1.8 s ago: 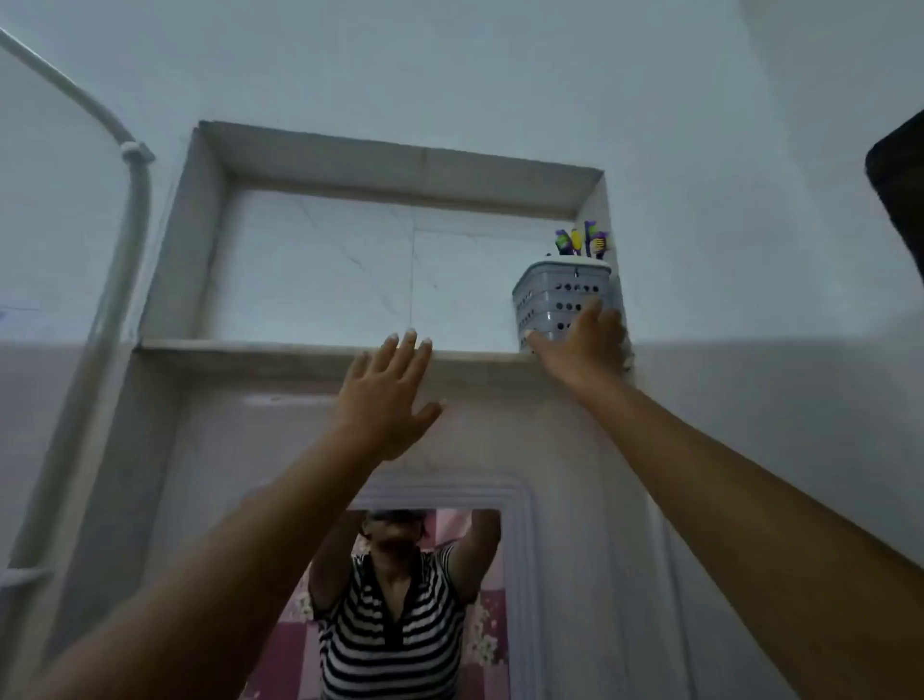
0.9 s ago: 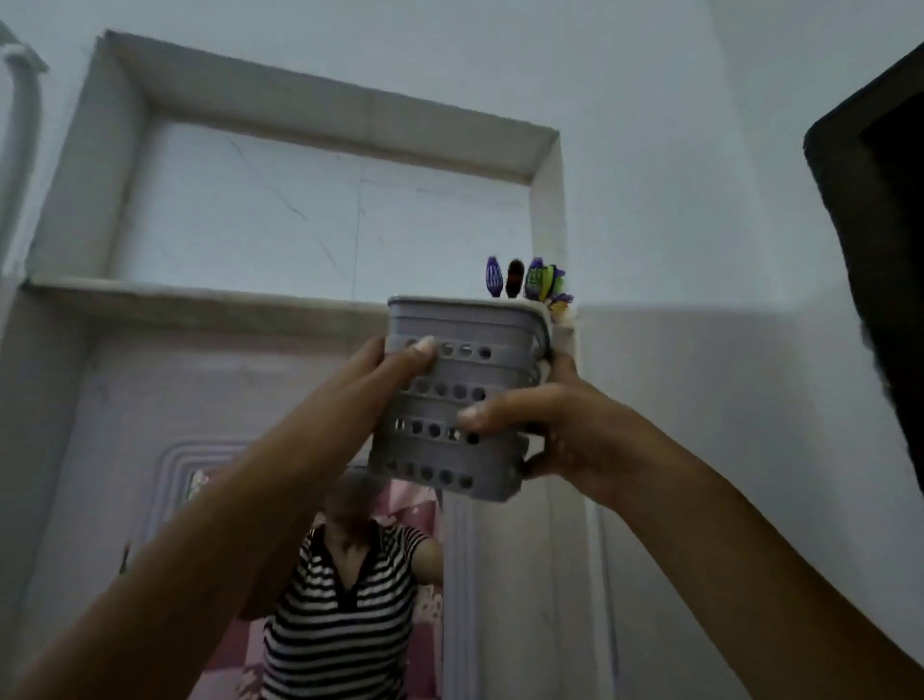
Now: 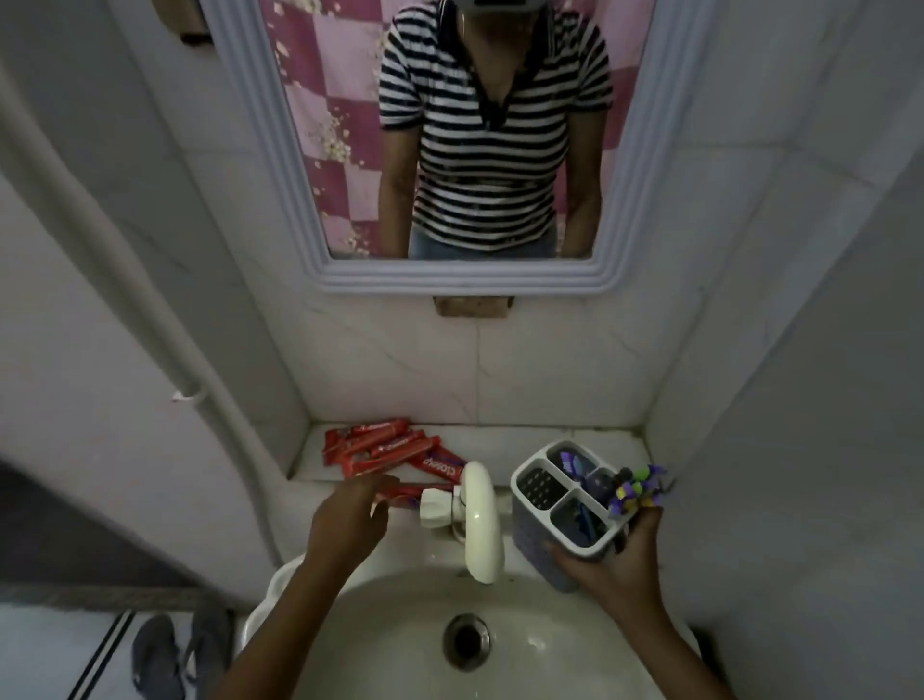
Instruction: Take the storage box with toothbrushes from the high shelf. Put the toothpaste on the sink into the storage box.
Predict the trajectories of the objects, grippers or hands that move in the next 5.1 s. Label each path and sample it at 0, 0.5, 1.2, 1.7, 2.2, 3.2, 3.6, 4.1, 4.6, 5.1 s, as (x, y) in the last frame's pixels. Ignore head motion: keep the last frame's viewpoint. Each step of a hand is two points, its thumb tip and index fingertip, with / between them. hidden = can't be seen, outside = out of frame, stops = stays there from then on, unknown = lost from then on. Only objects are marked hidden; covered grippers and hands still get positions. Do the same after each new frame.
gray perforated storage box with toothbrushes: (567, 515) (569, 521) (570, 526) stops
red and purple toothpaste tube: (407, 495) (407, 495) (404, 486) (464, 397) (574, 478) (559, 485) stops
large red Closeup toothpaste tube: (440, 463) (440, 463) (440, 463) (440, 463) (440, 463) (440, 463) (446, 472) (507, 359) (559, 451) (574, 466)
left hand: (384, 506)/(397, 484) (378, 489)/(388, 481) (386, 491)/(384, 467) (448, 380)/(458, 359) (574, 471)/(586, 457) (364, 448)/(362, 424) (444, 476)/(453, 458) (536, 358)/(537, 323) (554, 437)/(568, 433) (581, 444)/(607, 438)

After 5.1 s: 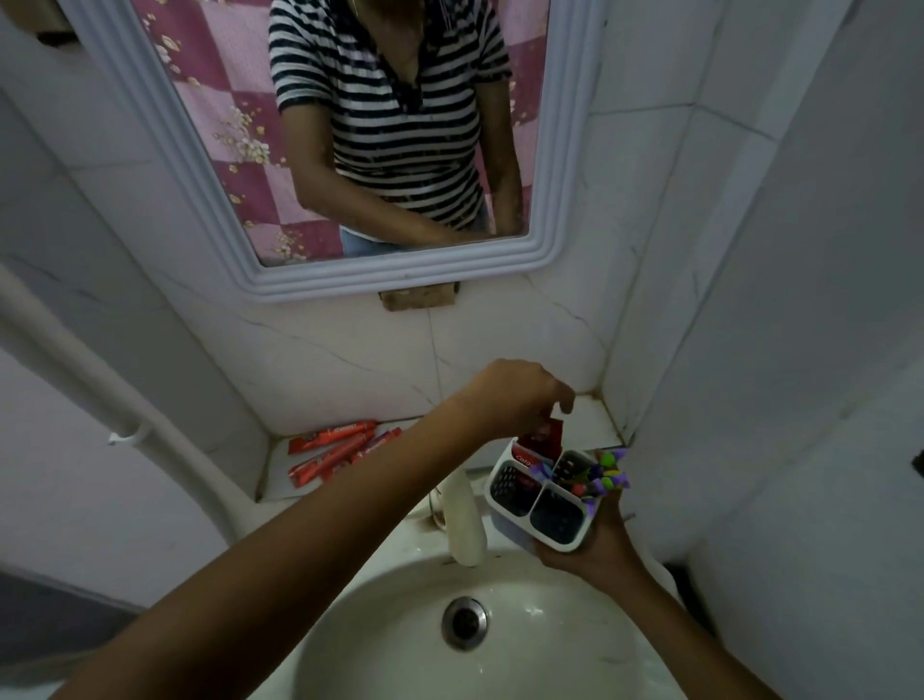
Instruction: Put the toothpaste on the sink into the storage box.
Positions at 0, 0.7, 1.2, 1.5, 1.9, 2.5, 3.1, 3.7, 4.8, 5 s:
small red toothpaste tube: (371, 453) (371, 453) (391, 457) (408, 380) (492, 460) (507, 492) stops
small red toothpaste tube: (361, 453) (361, 453) (361, 453) (361, 453) (361, 453) (378, 452) (486, 429) (520, 485) stops
small red toothpaste tube: (329, 458) (329, 458) (329, 458) (329, 458) (329, 458) (329, 458) (329, 458) (307, 459) (523, 446) (523, 447)
left hand: (545, 415)/(569, 405) (386, 458)/(378, 443) (360, 481)/(367, 467) (413, 379)/(404, 364) (503, 448)/(506, 431) (372, 480)/(364, 444) (476, 394)/(481, 385) (370, 429)/(366, 426) (543, 421)/(530, 417) (540, 422)/(529, 419)
right hand: (580, 463)/(506, 480) (576, 465)/(515, 477) (582, 468)/(523, 490) (577, 466)/(522, 481) (559, 474)/(508, 484) (590, 462)/(524, 484) (583, 456)/(509, 486) (589, 464)/(524, 484) (592, 469)/(535, 480) (580, 466)/(524, 490)

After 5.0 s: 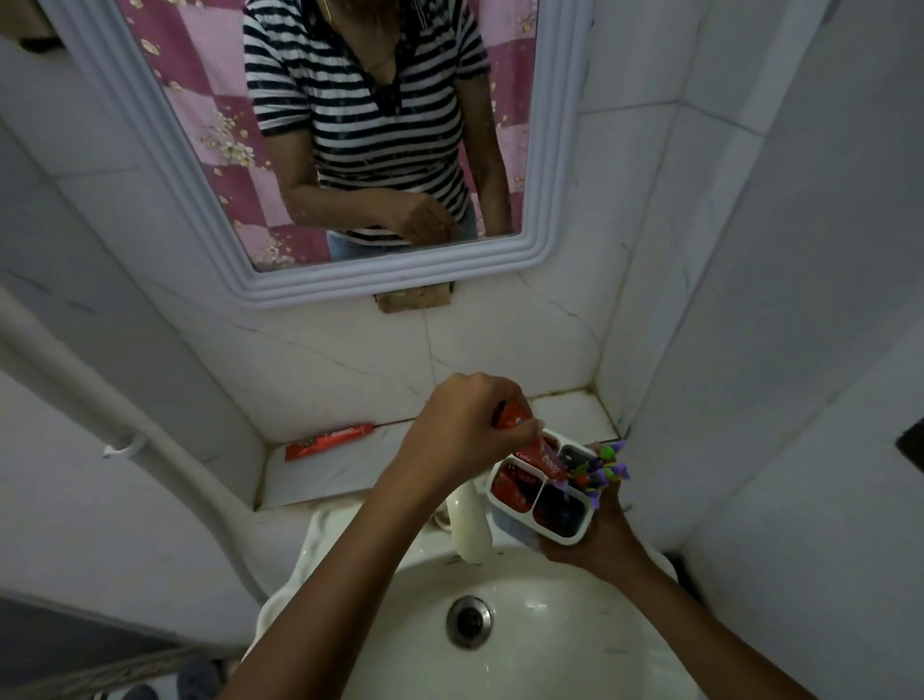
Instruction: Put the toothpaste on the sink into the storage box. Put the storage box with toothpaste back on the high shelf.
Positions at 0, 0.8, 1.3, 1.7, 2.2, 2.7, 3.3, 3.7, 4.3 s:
gray perforated storage box with toothbrushes: (543, 491) (546, 487) (544, 486) (545, 486) (543, 487) (548, 484) (553, 484) (654, 217) hidden
red and purple toothpaste tube: hidden (531, 456) (529, 455) (530, 455) (530, 456) (537, 457) (539, 427) (630, 22) hidden
large red Closeup toothpaste tube: hidden (538, 440) (536, 440) (537, 439) (537, 439) (534, 439) (548, 411) outside hidden
small red toothpaste tube: (510, 489) (512, 490) (509, 490) (509, 489) (510, 489) (512, 476) (516, 459) (566, 94) hidden
small red toothpaste tube: (520, 481) (523, 482) (515, 481) (517, 480) (522, 481) (531, 476) (546, 468) outside hidden
small red toothpaste tube: (531, 440) (556, 517) (552, 516) (552, 516) (552, 519) (553, 518) (580, 497) (825, 51) hidden
small red toothpaste tube: (329, 440) (329, 440) (331, 440) (335, 440) (417, 381) (564, 486) (597, 502) hidden hidden
left hand: (541, 418)/(529, 415) (467, 420)/(466, 414) (318, 484)/(312, 447) (322, 467)/(320, 439) (409, 398)/(411, 375) (546, 477)/(546, 459) (494, 449)/(478, 424) (581, 181)/(589, 105) unknown
right hand: (580, 459)/(526, 486) (585, 458)/(526, 475) (584, 459)/(539, 469) (582, 466)/(543, 472) (573, 458)/(533, 486) (564, 485)/(551, 466) (546, 516)/(587, 446) (643, 198)/(737, 74) unknown

